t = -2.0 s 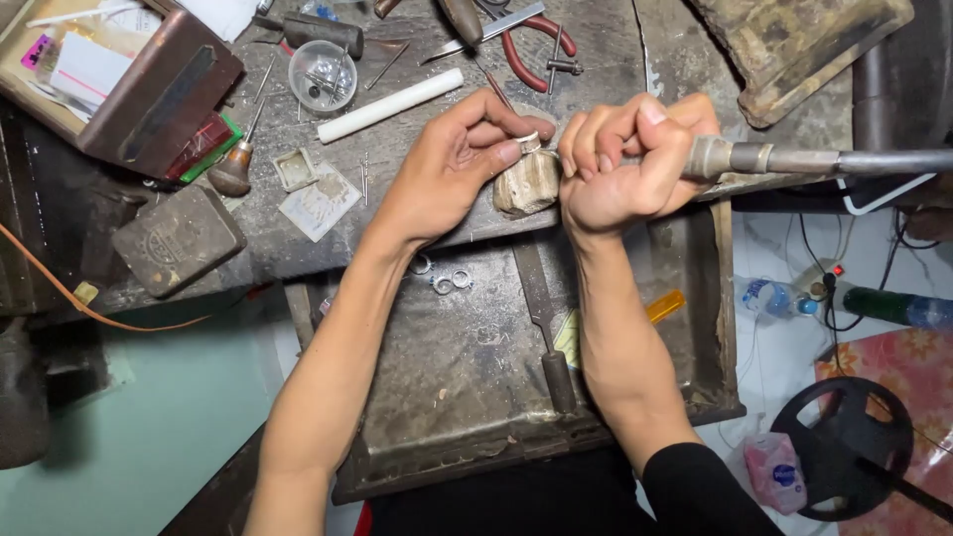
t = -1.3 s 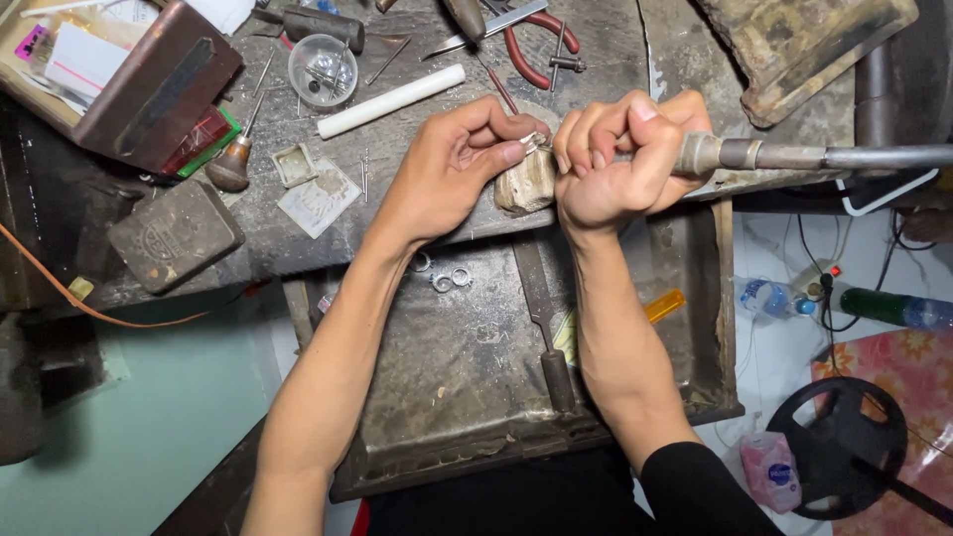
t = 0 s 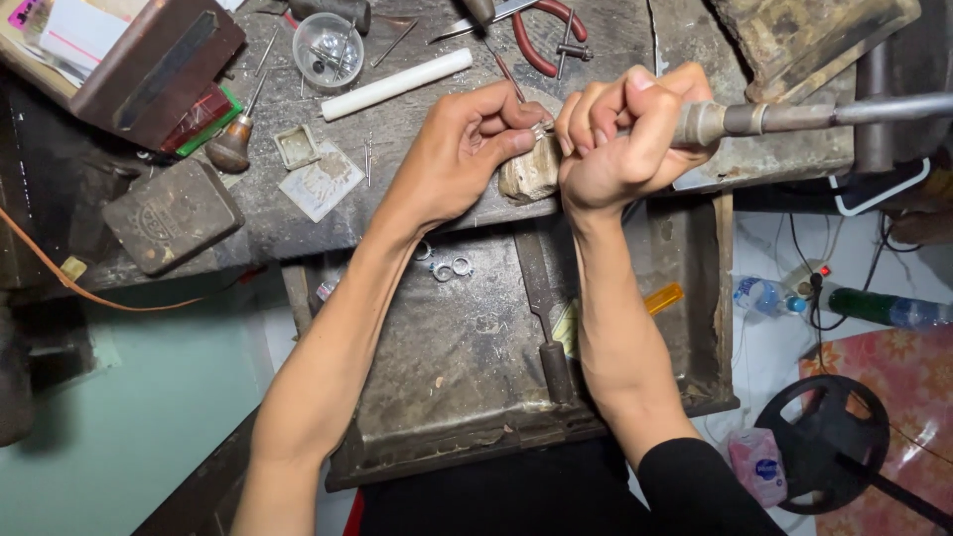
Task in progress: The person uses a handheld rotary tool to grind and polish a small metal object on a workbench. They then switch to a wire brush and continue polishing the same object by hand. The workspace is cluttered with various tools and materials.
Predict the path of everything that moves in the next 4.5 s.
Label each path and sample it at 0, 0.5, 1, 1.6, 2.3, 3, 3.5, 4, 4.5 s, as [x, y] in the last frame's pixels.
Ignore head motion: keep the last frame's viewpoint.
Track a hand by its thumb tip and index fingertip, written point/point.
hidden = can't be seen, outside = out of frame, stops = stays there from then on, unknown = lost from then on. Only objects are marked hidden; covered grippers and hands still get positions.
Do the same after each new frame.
flex-shaft rotary tool handpiece: [695, 124] [694, 129] [691, 131] [690, 131] [700, 143] [692, 132] [690, 132] [699, 145] [696, 143]
left hand: [533, 138]/[513, 142] [534, 139]/[514, 143] [534, 138]/[514, 143] [534, 139]/[512, 144] [525, 137]/[530, 129] [530, 142]/[521, 146] [528, 144]/[513, 149] [532, 141]/[542, 118] [533, 142]/[523, 144]
right hand: [637, 79]/[646, 117] [635, 83]/[643, 118] [635, 85]/[645, 123] [632, 88]/[640, 125] [649, 80]/[645, 128] [633, 89]/[645, 120] [633, 87]/[643, 123] [646, 98]/[646, 126] [641, 96]/[645, 124]

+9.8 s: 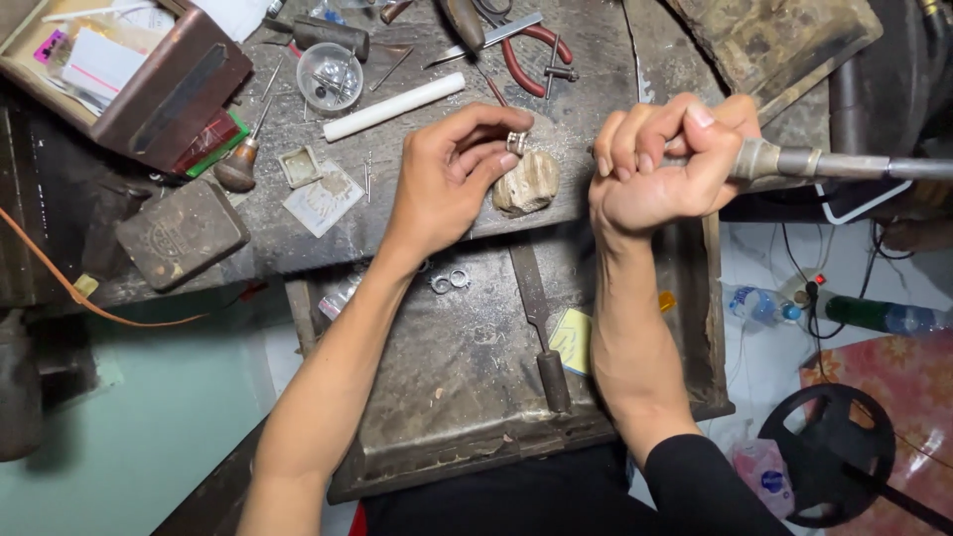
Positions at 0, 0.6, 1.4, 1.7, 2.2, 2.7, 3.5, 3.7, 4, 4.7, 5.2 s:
small silver ring: [517, 143] [498, 152] [496, 134] [501, 142] [503, 141] [506, 144] [518, 151] stops
flex-shaft rotary tool handpiece: [752, 159] [730, 126] [727, 57] [670, 17] outside outside [688, 130] [679, 132] [671, 135] [659, 114] [659, 111]
left hand: [510, 159]/[523, 123] [514, 158]/[498, 144] [509, 152]/[496, 140] [520, 160]/[480, 135] [514, 157]/[498, 129] [509, 162]/[507, 125] [507, 164]/[515, 149] [509, 165]/[517, 148] [509, 160]/[515, 145] [506, 160]/[504, 165] [508, 161]/[504, 167]
right hand: [694, 115]/[691, 140] [695, 79]/[676, 131] [684, 10]/[666, 61] outside/[615, 5] outside/[536, 1] outside [668, 72]/[641, 128] [646, 75]/[631, 137] [640, 74]/[625, 124] [606, 77]/[612, 120] [603, 77]/[611, 119]

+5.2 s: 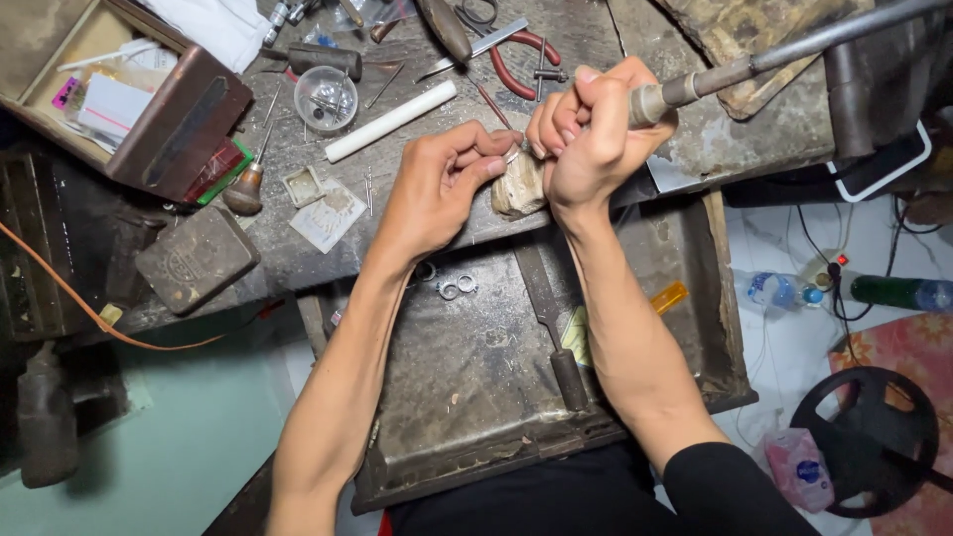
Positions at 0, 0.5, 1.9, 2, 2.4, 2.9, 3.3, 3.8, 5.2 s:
flex-shaft rotary tool handpiece: [645, 104] [646, 103] [663, 138] [665, 140] [665, 143] [649, 124] [650, 123] [650, 119] [662, 140]
left hand: [503, 165]/[498, 171] [502, 164]/[501, 171] [508, 165]/[515, 143] [502, 171]/[507, 155] [506, 168]/[509, 153] [507, 161]/[508, 168] [507, 159]/[505, 168] [509, 159]/[509, 165] [501, 167]/[511, 150]
right hand: [587, 76]/[598, 116] [585, 75]/[600, 117] [605, 102]/[618, 137] [608, 104]/[619, 136] [609, 107]/[620, 139] [591, 90]/[604, 122] [589, 89]/[605, 124] [592, 87]/[610, 121] [603, 106]/[618, 137]

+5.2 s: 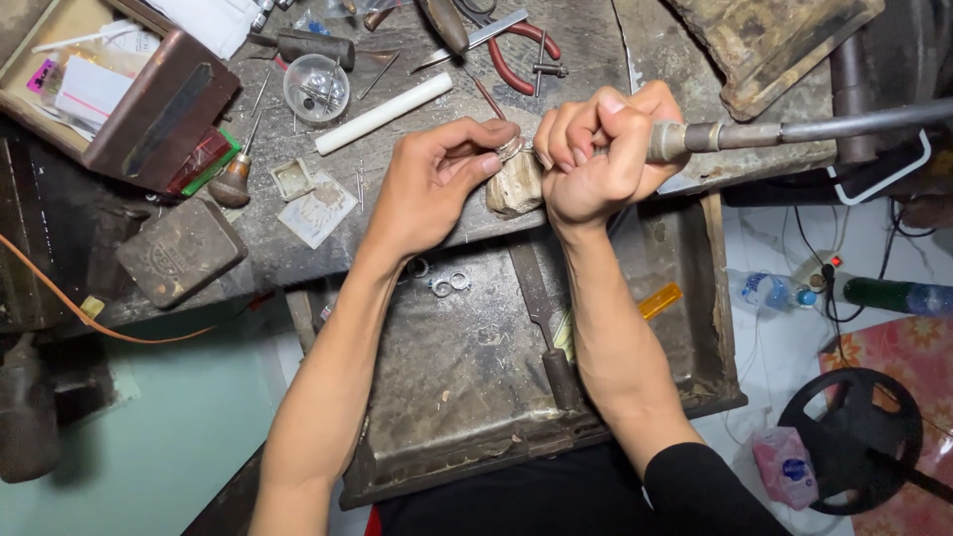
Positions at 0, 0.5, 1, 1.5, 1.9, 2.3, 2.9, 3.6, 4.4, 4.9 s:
flex-shaft rotary tool handpiece: [666, 141] [663, 138] [658, 128] [653, 117] [653, 114] [652, 112] [651, 114] [662, 136] [648, 131] [650, 127]
left hand: [499, 163]/[509, 145] [504, 160]/[506, 151] [504, 157]/[503, 157] [502, 155]/[489, 164] [502, 155]/[491, 163] stops
right hand: [606, 104]/[620, 136] [603, 102]/[619, 133] [594, 91]/[606, 126] [588, 85]/[609, 120] [587, 84]/[608, 117] [586, 83]/[607, 117] [587, 85]/[607, 119] [600, 97]/[616, 130] [585, 95]/[604, 130] [588, 91]/[605, 123]

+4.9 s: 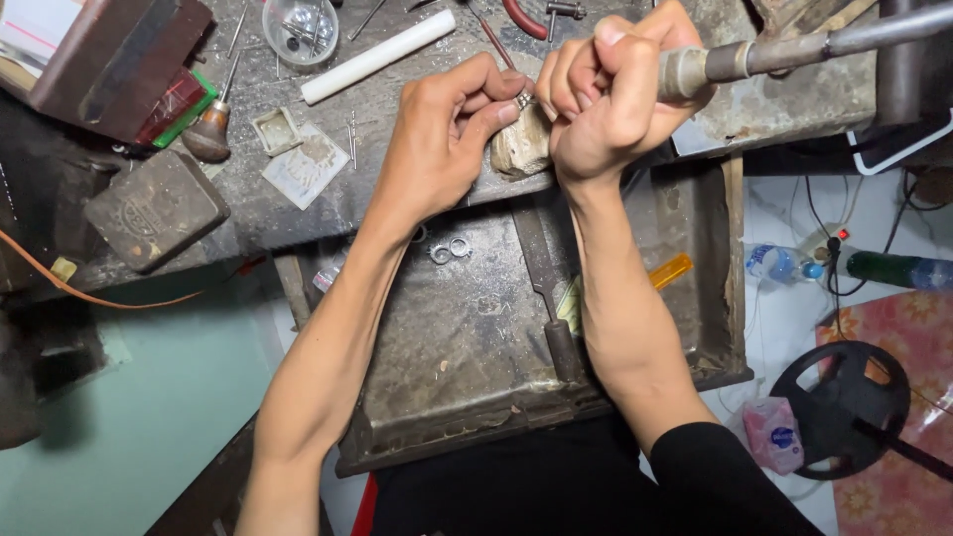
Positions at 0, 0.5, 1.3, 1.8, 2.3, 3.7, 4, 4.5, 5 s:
flex-shaft rotary tool handpiece: [681, 74] [677, 73] [694, 91] [684, 76] [683, 72] [676, 79] stops
right hand: [611, 29]/[628, 70] [605, 30]/[624, 70] [629, 48]/[642, 84] [612, 30]/[633, 70] [611, 28]/[630, 69] [603, 35]/[625, 80] stops

